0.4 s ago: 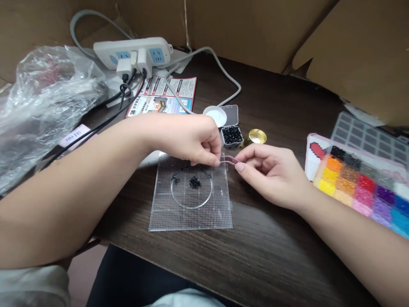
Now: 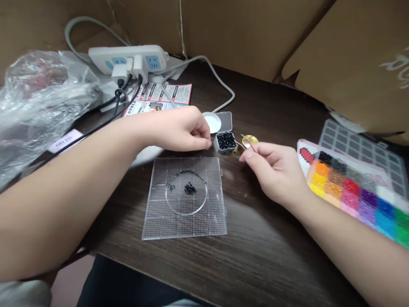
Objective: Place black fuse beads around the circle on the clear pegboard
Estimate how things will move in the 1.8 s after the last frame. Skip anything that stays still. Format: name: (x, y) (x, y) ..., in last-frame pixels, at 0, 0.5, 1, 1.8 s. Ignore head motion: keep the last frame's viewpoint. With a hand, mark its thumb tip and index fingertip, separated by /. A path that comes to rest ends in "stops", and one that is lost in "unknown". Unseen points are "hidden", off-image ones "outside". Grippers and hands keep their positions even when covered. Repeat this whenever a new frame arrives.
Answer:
left hand: (206, 148)/(200, 157) (206, 146)/(194, 148) stops
right hand: (236, 156)/(245, 169) (241, 163)/(235, 165) (240, 160)/(236, 162) (238, 160)/(238, 162)

